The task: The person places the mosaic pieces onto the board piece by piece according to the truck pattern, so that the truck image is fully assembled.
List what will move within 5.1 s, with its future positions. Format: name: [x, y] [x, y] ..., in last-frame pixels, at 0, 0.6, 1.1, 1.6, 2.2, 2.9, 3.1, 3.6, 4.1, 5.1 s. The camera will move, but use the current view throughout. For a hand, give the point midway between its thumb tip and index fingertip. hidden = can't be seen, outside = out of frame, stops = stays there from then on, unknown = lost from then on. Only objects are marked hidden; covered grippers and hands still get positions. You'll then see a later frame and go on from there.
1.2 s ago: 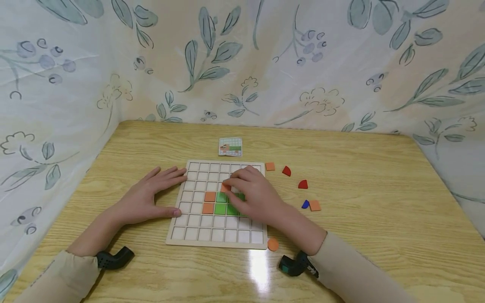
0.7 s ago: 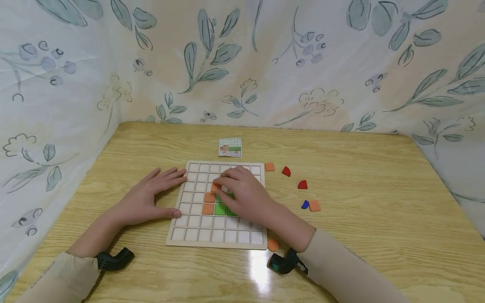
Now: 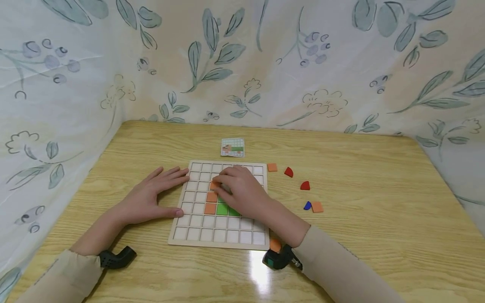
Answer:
red quarter-circle tile: [305, 186] [305, 186] [305, 186] [305, 186] [305, 186] [305, 186] [305, 186] [305, 186] [302, 186] [272, 193]
right hand: [214, 187] [213, 188] [221, 186] [239, 182] [270, 181] [300, 185] [305, 186] [305, 187] [303, 188] [272, 194]

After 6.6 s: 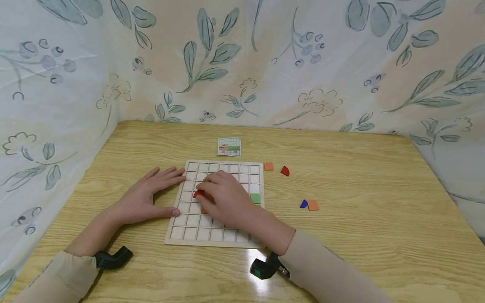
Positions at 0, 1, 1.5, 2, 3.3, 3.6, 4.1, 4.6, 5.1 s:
right hand: [197, 195] [197, 187] [198, 186] [197, 187] [224, 181] [241, 174] [271, 167] [284, 167] [284, 170]

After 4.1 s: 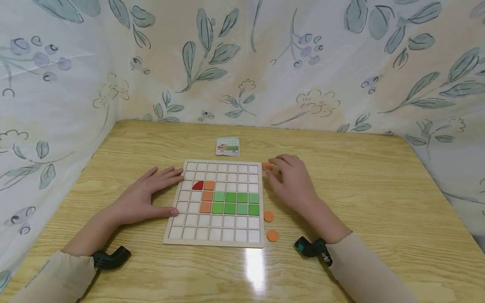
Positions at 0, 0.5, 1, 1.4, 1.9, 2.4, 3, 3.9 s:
red quarter-circle tile: [283, 171] [283, 171] [284, 170] [282, 169] [280, 169] [269, 172] [246, 182] [203, 193]
right hand: [269, 167] [283, 167] [282, 170] [282, 170] [282, 169] [271, 172] [246, 183] [202, 194]

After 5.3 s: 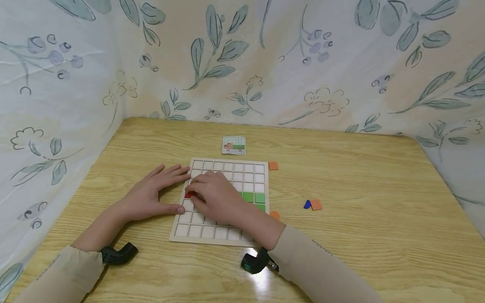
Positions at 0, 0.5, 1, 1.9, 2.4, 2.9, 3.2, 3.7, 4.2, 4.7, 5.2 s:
blue semicircle tile: [307, 205] [307, 205] [307, 205] [307, 205] [307, 205] [307, 205] [307, 205] [307, 205] [308, 201] [305, 200] [297, 200]
right hand: [189, 196] [191, 194] [192, 193] [218, 200] [242, 199] [270, 197] [285, 197] [300, 201] [304, 202] [305, 202] [298, 202]

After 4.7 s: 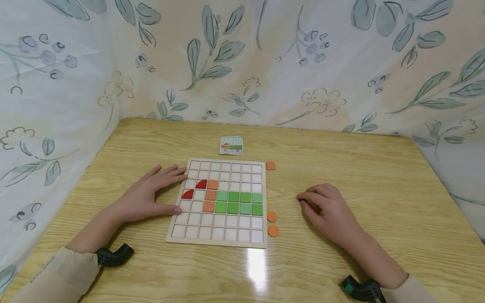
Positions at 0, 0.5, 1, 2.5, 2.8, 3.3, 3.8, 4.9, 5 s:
blue semicircle tile: [302, 200] [294, 200] [281, 200] hidden hidden hidden [197, 197] stops
right hand: [302, 202] [295, 202] [281, 201] [213, 199] [204, 197] [196, 196] [196, 198] [205, 195] [208, 193]

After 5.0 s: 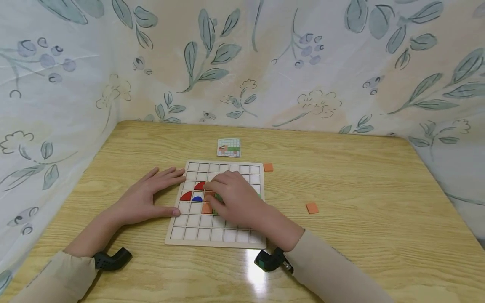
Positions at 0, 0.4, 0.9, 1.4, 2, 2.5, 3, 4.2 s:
orange square tile: [268, 167] [268, 167] [268, 167] [268, 167] [268, 167] [267, 166] [254, 171] [205, 200]
right hand: [206, 195] [227, 184] [257, 171] [269, 167] [270, 168] [269, 167] [255, 174] [204, 204]

